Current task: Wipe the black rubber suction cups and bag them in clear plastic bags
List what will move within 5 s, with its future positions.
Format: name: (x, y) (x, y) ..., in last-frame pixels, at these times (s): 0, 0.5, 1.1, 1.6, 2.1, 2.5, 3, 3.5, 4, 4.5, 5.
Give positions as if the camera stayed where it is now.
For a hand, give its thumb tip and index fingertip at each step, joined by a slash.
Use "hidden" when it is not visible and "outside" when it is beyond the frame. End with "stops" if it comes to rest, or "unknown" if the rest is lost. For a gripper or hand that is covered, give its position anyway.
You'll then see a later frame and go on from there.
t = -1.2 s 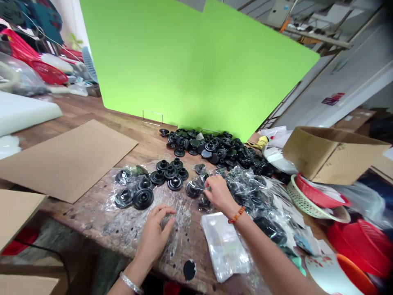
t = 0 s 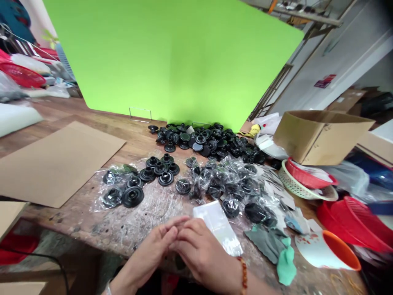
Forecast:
black rubber suction cup: (165, 178) (160, 181) (156, 205) (156, 205) (156, 208) (164, 205) (161, 217) (171, 225) (175, 180) (179, 176) (179, 176)
clear plastic bag: (178, 246) (151, 229) (154, 242) (177, 243) (151, 244) (160, 229) (164, 236) (169, 227) (177, 179) (180, 176) (180, 176)
left hand: (178, 224)/(191, 220) (146, 212)/(144, 224) (158, 216)/(157, 219) (159, 225)/(157, 241) (147, 232)/(144, 239) (156, 216)/(157, 219) (158, 210)/(155, 213) (155, 215)/(154, 222) (144, 208)/(142, 206) (161, 218)/(163, 218) (190, 230)/(192, 234)
right hand: (179, 253)/(173, 255) (160, 179)/(159, 176) (160, 222)/(159, 221) (178, 227)/(185, 239) (159, 206)/(149, 204) (164, 197)/(172, 200) (165, 218)/(167, 216) (169, 212)/(167, 216) (183, 172)/(181, 173) (205, 227)/(206, 232) (214, 229)/(216, 236)

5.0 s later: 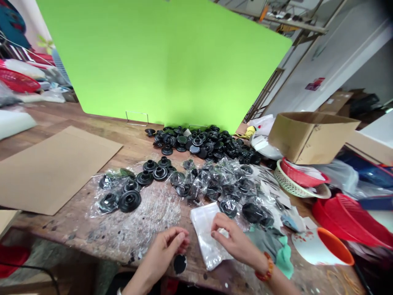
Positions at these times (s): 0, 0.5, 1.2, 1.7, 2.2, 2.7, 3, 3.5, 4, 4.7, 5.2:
black rubber suction cup: (160, 173) (160, 173) (154, 208) (158, 212) (158, 212) (161, 207) (154, 205) (160, 216) (158, 217) (160, 219) (159, 224)
clear plastic bag: (210, 234) (166, 257) (139, 238) (158, 238) (158, 262) (150, 240) (161, 230) (158, 241) (161, 237) (163, 229) (163, 235)
left hand: (188, 232)/(190, 237) (175, 224)/(179, 235) (134, 213)/(135, 216) (154, 226)/(155, 208) (148, 232)/(147, 242) (141, 228)/(143, 230) (158, 229)/(161, 233) (160, 215)/(155, 219) (159, 216)/(155, 221) (152, 212)/(152, 221) (151, 210)/(150, 217)
right hand: (212, 230)/(214, 237) (169, 252)/(170, 258) (154, 202)/(151, 198) (161, 217)/(167, 233) (168, 213)/(177, 239) (167, 205)/(158, 202) (159, 197)/(164, 198) (164, 207)/(164, 217) (161, 225)/(165, 228) (166, 210)/(168, 217) (166, 209)/(168, 221)

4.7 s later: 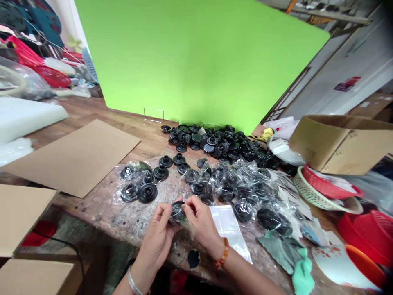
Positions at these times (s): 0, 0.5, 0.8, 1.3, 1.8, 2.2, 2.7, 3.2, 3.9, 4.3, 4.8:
black rubber suction cup: (178, 213) (177, 218) (175, 221) (172, 225) (176, 226) (168, 230) (170, 231) (181, 241) (189, 177) stops
clear plastic bag: (181, 223) (180, 228) (177, 239) (174, 233) (176, 230) (167, 230) (170, 230) (181, 237) (190, 176) stops
clear plastic bag: hidden hidden hidden hidden hidden hidden hidden hidden (226, 235) (224, 234) (207, 252)
left hand: (172, 206)/(171, 214) (171, 203)/(168, 210) (175, 207)/(175, 207) (169, 205)/(165, 206) (176, 212)/(169, 219) (171, 207)/(160, 221) (171, 210)/(166, 220) (162, 208)/(157, 213) (178, 213)/(175, 212) (203, 227)/(202, 231) (216, 244)/(214, 235)
right hand: (184, 205)/(185, 212) (183, 204)/(185, 215) (183, 210)/(183, 219) (184, 211)/(182, 220) (181, 219)/(178, 211) (178, 220)/(177, 224) (181, 238)/(186, 231) (184, 221)/(189, 215) (208, 198)/(209, 204) (223, 235)/(224, 242) outside

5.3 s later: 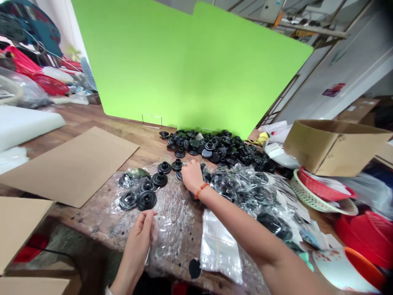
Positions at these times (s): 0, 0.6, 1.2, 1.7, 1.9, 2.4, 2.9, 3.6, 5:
black rubber suction cup: (182, 175) (173, 209) (173, 209) (173, 209) (173, 209) (172, 210) (175, 218) (174, 223) (182, 196)
clear plastic bag: (165, 236) (162, 248) (179, 255) (182, 255) (177, 260) (170, 249) (173, 241) (169, 251) (186, 195)
left hand: (156, 211)/(156, 216) (165, 218)/(157, 219) (180, 227)/(177, 237) (179, 223)/(174, 230) (176, 228)/(174, 240) (170, 225)/(170, 225) (172, 219)/(170, 220) (173, 216)/(169, 218) (155, 213)/(147, 208)
right hand: (183, 170)/(183, 174) (166, 217)/(163, 214) (186, 229)/(181, 225) (180, 234)/(180, 236) (187, 226)/(191, 243) (178, 208)/(166, 205) (177, 217)/(182, 214) (179, 225)/(183, 228) (194, 191)/(192, 194)

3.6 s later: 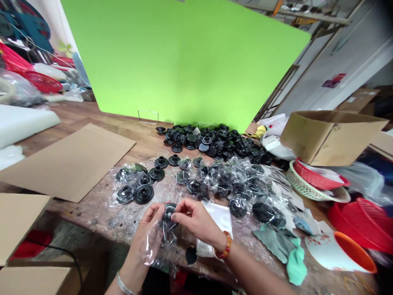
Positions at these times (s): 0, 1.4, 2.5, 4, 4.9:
black rubber suction cup: (170, 215) (178, 188) hidden hidden hidden
clear plastic bag: (163, 238) (179, 185) hidden hidden hidden
black rubber suction cup: (174, 161) (174, 161) (174, 161) (177, 211) (180, 211)
clear plastic bag: hidden hidden (216, 232) (162, 229) (182, 249)
left hand: (167, 207)/(164, 209) (150, 204)/(142, 200) (203, 230)/(209, 244) (163, 210)/(157, 220) (169, 221)/(169, 228)
right hand: (173, 215)/(177, 218) (188, 182)/(186, 185) (216, 229)/(218, 239) (180, 199)/(174, 204) (189, 209)/(188, 226)

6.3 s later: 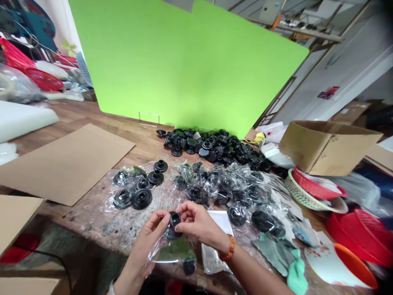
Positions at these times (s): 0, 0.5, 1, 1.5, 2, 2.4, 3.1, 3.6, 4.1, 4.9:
black rubber suction cup: (174, 224) (174, 224) (178, 223) (172, 230) (166, 237) (190, 173) hidden hidden hidden hidden
clear plastic bag: (174, 247) (178, 247) (181, 239) (175, 245) (171, 246) (191, 169) hidden hidden hidden hidden
black rubber suction cup: (160, 166) (160, 166) (160, 166) (160, 166) (160, 166) (160, 166) (160, 166) (160, 166) (159, 167) (161, 203)
clear plastic bag: hidden hidden hidden hidden hidden (218, 240) (215, 240) (198, 253) (156, 239) (168, 220)
left hand: (172, 215)/(170, 218) (172, 218)/(169, 218) (171, 216)/(171, 216) (172, 215)/(169, 216) (174, 229)/(177, 232) (164, 217)/(161, 213) (207, 256)/(208, 269) (193, 228)/(209, 243) (154, 212)/(152, 216) (164, 216)/(158, 215)
right hand: (175, 230)/(177, 215) (180, 215)/(174, 220) (186, 209)/(182, 206) (182, 217)/(177, 217) (169, 238)/(167, 232) (199, 161)/(203, 167) (215, 244)/(215, 248) (203, 263)/(199, 268) (158, 176)/(155, 165) (174, 192)/(164, 198)

